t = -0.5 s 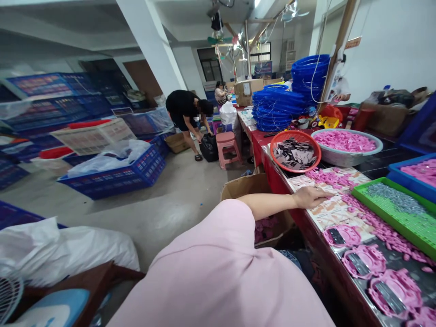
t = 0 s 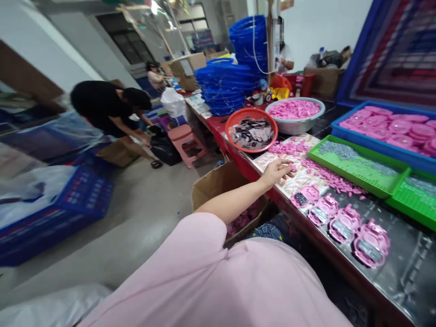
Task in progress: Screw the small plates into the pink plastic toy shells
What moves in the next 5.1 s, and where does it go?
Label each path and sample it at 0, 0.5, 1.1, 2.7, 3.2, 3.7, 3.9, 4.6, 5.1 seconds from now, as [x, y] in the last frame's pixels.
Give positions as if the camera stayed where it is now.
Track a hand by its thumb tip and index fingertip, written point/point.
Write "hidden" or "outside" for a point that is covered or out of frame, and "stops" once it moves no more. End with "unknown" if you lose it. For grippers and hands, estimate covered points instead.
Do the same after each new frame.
grey electric screwdriver: hidden hidden hidden hidden hidden outside [418, 128] [379, 116] [355, 135]
pink toy shell with black plate: [305, 196] [305, 196] [307, 198] [317, 196] stops
left hand: [293, 166]/[293, 163] [312, 210]/[310, 205] [300, 192]/[306, 184] [312, 210]/[316, 196] [312, 218]/[317, 192] [318, 205]/[323, 186] stops

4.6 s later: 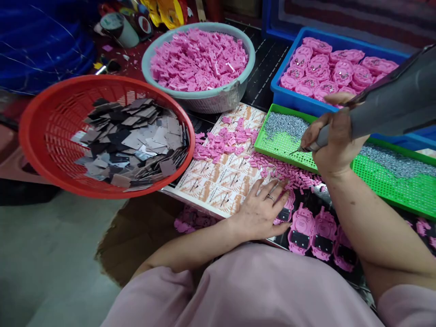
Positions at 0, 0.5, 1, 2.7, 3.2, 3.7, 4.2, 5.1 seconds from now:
grey electric screwdriver: [378, 109] [368, 197] [362, 194] [382, 201] [375, 205] [427, 130] [411, 99] [420, 98]
left hand: [290, 222]/[289, 193] [290, 222]/[290, 193] [290, 222]/[290, 195] [290, 220]/[287, 194] [290, 220]/[288, 194] [291, 223]/[288, 192] [290, 221]/[288, 193] [302, 246]/[303, 210]
right hand: [345, 106]/[326, 97] [383, 194]/[357, 154] [351, 195]/[329, 153] [415, 194]/[377, 153] [345, 204]/[329, 181] outside [342, 113]/[378, 70] [331, 122]/[341, 106]

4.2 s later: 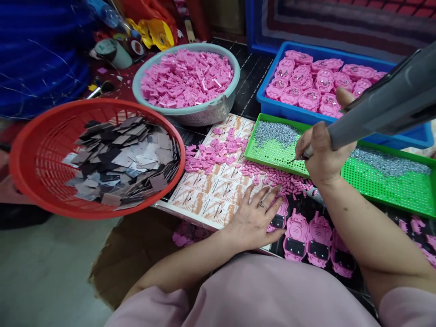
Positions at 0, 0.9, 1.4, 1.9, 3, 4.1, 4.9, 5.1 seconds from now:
grey electric screwdriver: [375, 109] [382, 108] [391, 99] hidden [398, 242] [411, 249] [432, 147] [408, 129]
left hand: [285, 229]/[281, 200] [298, 255]/[297, 217] [303, 245]/[300, 209] [304, 245]/[302, 211] [308, 233]/[302, 213] [305, 239]/[301, 220] [305, 250]/[304, 215] [306, 257]/[305, 214]
right hand: [316, 124]/[344, 83] [308, 133]/[317, 116] [305, 135]/[315, 116] unknown

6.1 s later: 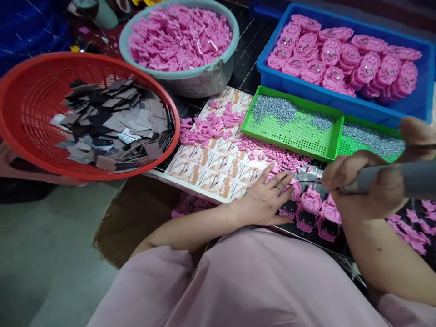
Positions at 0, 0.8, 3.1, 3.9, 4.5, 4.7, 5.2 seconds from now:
grey electric screwdriver: [395, 180] outside outside [421, 76] outside outside outside
left hand: [294, 220]/[294, 188] [300, 222]/[300, 191] [313, 217]/[314, 187] stops
right hand: [377, 174]/[403, 138] outside/[416, 169] [431, 130]/[378, 151] [331, 100]/[348, 84] [375, 95]/[381, 81] outside/[390, 155] [370, 179]/[380, 160]

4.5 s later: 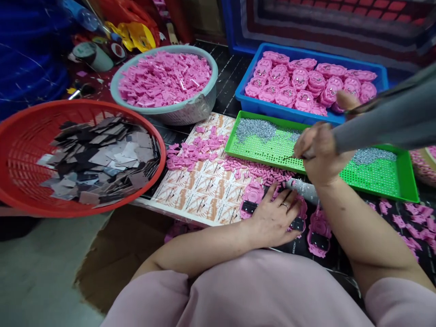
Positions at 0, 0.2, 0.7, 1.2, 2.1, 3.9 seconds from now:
grey electric screwdriver: [385, 123] [391, 169] [392, 194] [389, 168] [385, 126] outside
pink toy shell with black plate: [319, 233] [319, 233] [319, 233] [324, 234] [310, 214] [310, 214]
left hand: [303, 232]/[301, 201] [302, 231]/[300, 201] [303, 230]/[300, 202] [324, 247]/[322, 212] [313, 231]/[310, 199] [312, 230]/[311, 199]
right hand: [321, 127]/[326, 114] [367, 154]/[345, 176] [337, 197]/[342, 178] unknown

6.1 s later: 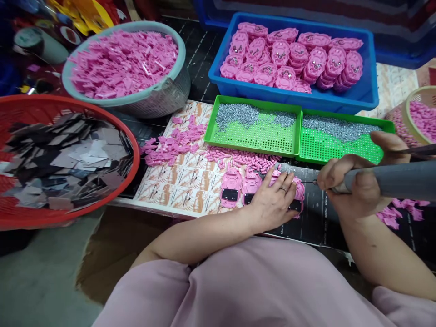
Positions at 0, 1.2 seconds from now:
pink toy shell with black plate: [231, 187] [226, 201]
left hand: [299, 212]/[296, 183] [259, 227]/[259, 194]
right hand: [358, 175]/[379, 141] [285, 227]/[288, 201]

